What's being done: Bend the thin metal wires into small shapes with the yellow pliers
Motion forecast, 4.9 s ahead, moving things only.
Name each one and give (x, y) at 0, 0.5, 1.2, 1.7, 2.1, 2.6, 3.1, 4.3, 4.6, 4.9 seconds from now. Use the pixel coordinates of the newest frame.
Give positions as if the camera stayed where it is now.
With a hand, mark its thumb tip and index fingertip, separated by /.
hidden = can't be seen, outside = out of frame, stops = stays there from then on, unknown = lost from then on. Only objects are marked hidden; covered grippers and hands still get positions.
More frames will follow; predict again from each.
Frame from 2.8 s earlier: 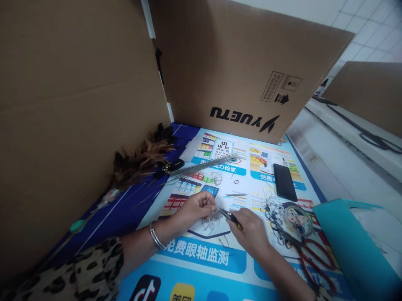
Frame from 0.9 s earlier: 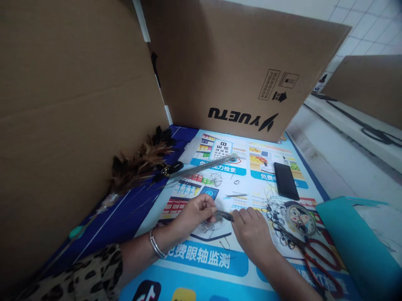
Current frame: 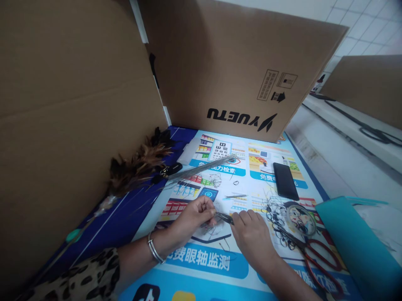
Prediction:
left hand: (217, 209)/(213, 210) (217, 210)/(213, 210) (217, 211)/(214, 210) (217, 211)/(216, 211) (217, 213)/(216, 212) (217, 211)/(214, 211) (217, 211)/(215, 211) (217, 216)/(218, 217) (219, 217)/(220, 216) (220, 218)/(218, 218)
right hand: (234, 223)/(233, 217) (234, 224)/(232, 218) (233, 226)/(231, 223) (232, 226)/(230, 223) (233, 225)/(230, 219) (233, 225)/(231, 219) (233, 225)/(231, 221) (228, 226)/(237, 236) stops

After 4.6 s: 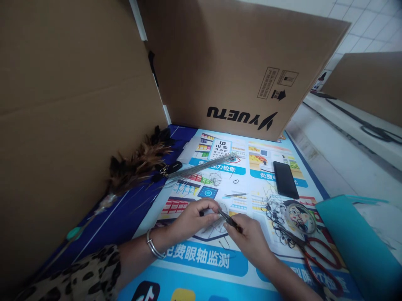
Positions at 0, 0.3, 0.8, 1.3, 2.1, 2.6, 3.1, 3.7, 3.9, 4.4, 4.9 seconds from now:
left hand: (219, 215)/(219, 214) (220, 216)/(217, 216) (217, 215)/(216, 214) (217, 214)/(215, 214) (214, 215)/(216, 216) (213, 216)/(215, 217) (212, 215)/(214, 217) (212, 216)/(214, 216) (212, 216)/(215, 217) (212, 217)/(214, 219) (212, 219)/(214, 221)
right hand: (227, 224)/(236, 233) (228, 224)/(234, 233) (227, 224)/(235, 232) (233, 223)/(232, 218) (234, 223)/(233, 216) (235, 222)/(233, 217) (234, 222)/(233, 218) (234, 224)/(233, 218) (233, 224)/(233, 221) stops

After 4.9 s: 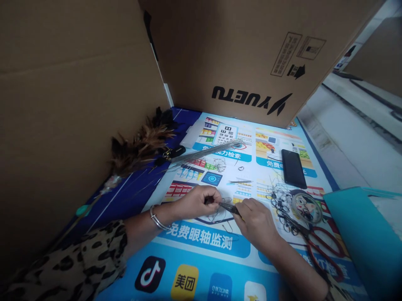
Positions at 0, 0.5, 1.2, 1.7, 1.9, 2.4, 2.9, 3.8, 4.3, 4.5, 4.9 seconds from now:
yellow-handled pliers: (233, 209) (233, 210) (236, 209) (238, 208) (237, 206) (237, 206) (235, 205) (236, 206) (235, 206) (235, 207) (242, 201)
bent thin wire shape: (218, 209) (218, 209) (219, 207) (219, 205) (219, 205) (220, 205) (218, 206) (218, 205) (218, 202) (219, 203) (224, 204)
left hand: (217, 205)/(218, 206) (217, 204)/(218, 206) (219, 200)/(220, 200) (221, 197)/(219, 197) (221, 197)/(219, 197) (221, 200)/(220, 200) (220, 201)/(220, 202) (220, 198)/(220, 198) (221, 190)/(218, 191) (223, 193)/(220, 194) (224, 200)/(220, 201)
right hand: (236, 214)/(235, 210) (236, 213)/(237, 213) (234, 211)/(235, 208) (237, 210)/(236, 206) (237, 210)/(236, 206) (238, 208)/(236, 204) (239, 209)/(237, 205) (238, 209)/(236, 205) (226, 212)/(234, 208) (226, 213)/(234, 208) (234, 204)/(241, 203)

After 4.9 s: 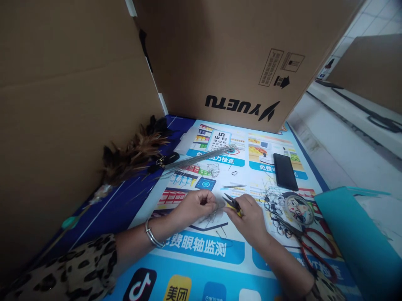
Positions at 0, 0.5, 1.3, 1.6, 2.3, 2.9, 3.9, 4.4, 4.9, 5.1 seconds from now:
bent thin wire shape: (217, 209) (217, 210) (220, 217) (219, 215) (221, 215) (219, 220) (220, 218) (220, 217) (219, 220) (218, 222)
left hand: (217, 205)/(213, 206) (215, 211)/(213, 212) (221, 211)/(215, 212) (222, 210)/(216, 210) (223, 213)/(220, 210) (222, 217)/(219, 219) (221, 218)/(217, 216) (218, 217)/(218, 216) (222, 215)/(217, 220) (222, 215)/(218, 218)
right hand: (227, 209)/(234, 207) (232, 207)/(234, 211) (229, 210)/(231, 216) (228, 212)/(237, 220) (230, 208)/(229, 210) (228, 212)/(227, 213) stops

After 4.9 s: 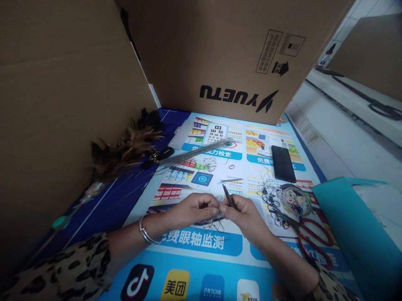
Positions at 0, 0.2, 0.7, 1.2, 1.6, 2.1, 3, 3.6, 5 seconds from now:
yellow-handled pliers: (229, 200) (229, 200) (230, 200) (230, 199) (229, 203) (231, 202) (228, 209) (228, 211) (239, 198)
bent thin wire shape: (216, 214) (215, 216) (217, 213) (218, 213) (218, 211) (218, 207) (215, 213) (216, 212) (215, 205)
left hand: (219, 209)/(214, 215) (219, 209)/(215, 213) (219, 213)/(215, 214) (221, 210)/(216, 212) (222, 214)/(214, 214) (218, 207)/(212, 209) (215, 206)/(211, 207) (217, 206)/(217, 207) (212, 196)/(213, 201)
right hand: (223, 207)/(224, 210) (223, 208)/(223, 210) (223, 207)/(223, 210) (223, 208)/(224, 210) (221, 211)/(224, 214) (224, 210)/(226, 213) (223, 213)/(233, 220) (221, 213)/(232, 223) (235, 202)/(228, 193)

